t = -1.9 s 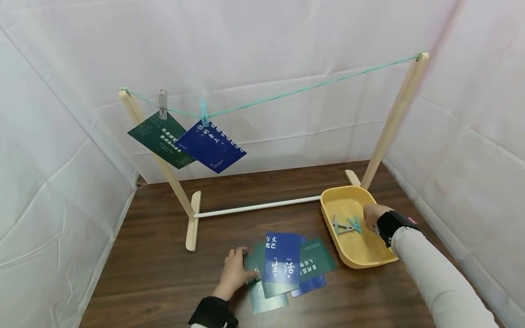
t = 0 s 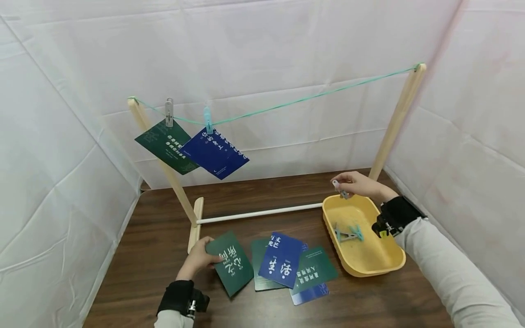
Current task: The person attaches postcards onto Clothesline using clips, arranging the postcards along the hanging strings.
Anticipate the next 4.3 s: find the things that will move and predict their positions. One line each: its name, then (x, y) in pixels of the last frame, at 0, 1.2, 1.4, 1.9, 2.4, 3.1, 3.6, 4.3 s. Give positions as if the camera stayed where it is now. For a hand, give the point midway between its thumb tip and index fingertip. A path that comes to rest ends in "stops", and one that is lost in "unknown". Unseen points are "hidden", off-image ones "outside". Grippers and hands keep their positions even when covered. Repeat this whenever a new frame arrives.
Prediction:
green postcard reading 心之所向: (230, 264) (255, 206) (249, 197) (241, 200) (252, 201) (252, 189) (248, 178) (248, 151)
gray clothespin: (340, 189) (339, 181) (340, 179) (341, 181) (335, 182) (305, 160) (301, 144) (265, 101)
left hand: (224, 249) (243, 211) (239, 207) (235, 205) (244, 209) (244, 200) (251, 201) (256, 171)
right hand: (334, 183) (330, 174) (331, 172) (331, 173) (329, 176) (313, 157) (309, 140) (270, 96)

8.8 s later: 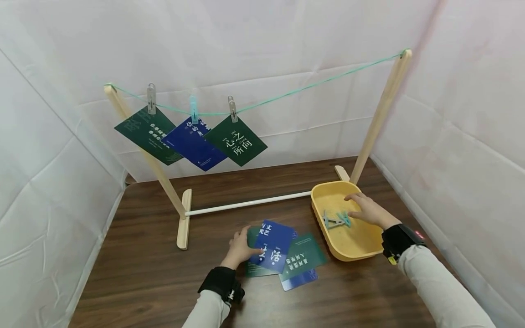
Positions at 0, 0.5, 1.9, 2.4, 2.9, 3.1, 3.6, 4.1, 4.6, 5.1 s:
blue postcard reading 生活: (272, 246) (272, 246) (271, 245) (272, 246) (273, 245) (272, 245) (273, 245) (274, 245) (271, 242) (270, 229)
turquoise clothespin: (345, 219) (345, 219) hidden (348, 218) (348, 211) (348, 208) (346, 196) (327, 196) (328, 196) (319, 195)
left hand: (258, 235) (258, 237) (255, 238) (256, 237) (259, 231) (258, 221) (273, 228) (268, 233) (268, 230) (266, 220)

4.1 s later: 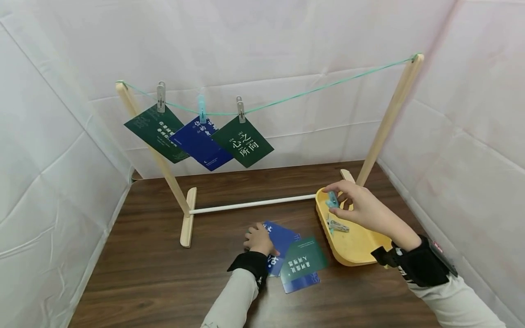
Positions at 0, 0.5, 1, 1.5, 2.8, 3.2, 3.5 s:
blue postcard reading 生活: (276, 248) (274, 244) (273, 232) (277, 218) (283, 149) (282, 142) (279, 136)
turquoise clothespin: (333, 200) (334, 200) (325, 200) (327, 182) (315, 119) (293, 88) (283, 85)
left hand: (271, 236) (271, 232) (269, 222) (273, 211) (277, 154) (276, 147) (274, 143)
right hand: (328, 200) (326, 198) (319, 193) (317, 175) (312, 112) (295, 84) (286, 79)

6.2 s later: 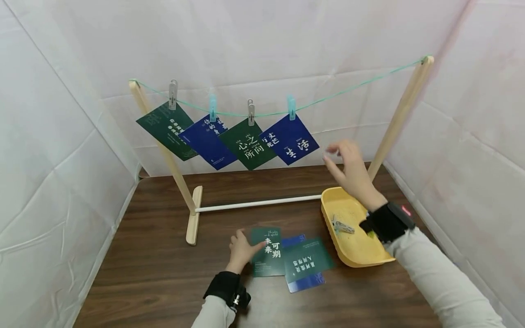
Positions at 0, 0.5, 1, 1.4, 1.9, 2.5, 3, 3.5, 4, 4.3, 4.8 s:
gray clothespin: (344, 228) (344, 228) (344, 228) (344, 228) (344, 228) (340, 229) (346, 223) (351, 216) (358, 209) (361, 196) (370, 215)

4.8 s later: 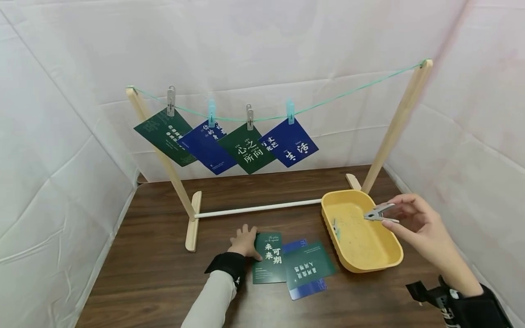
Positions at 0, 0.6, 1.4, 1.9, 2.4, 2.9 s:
green postcard reading 未来可期: (269, 258) (270, 258) (271, 235) (297, 211) (320, 170) (335, 141)
gray clothespin: (380, 213) (369, 223) (370, 222) (366, 202) (364, 147) (356, 91)
left hand: (263, 240) (261, 240) (262, 223) (283, 201) (303, 176) (319, 149)
right hand: (383, 212) (373, 219) (371, 217) (365, 194) (359, 142) (352, 90)

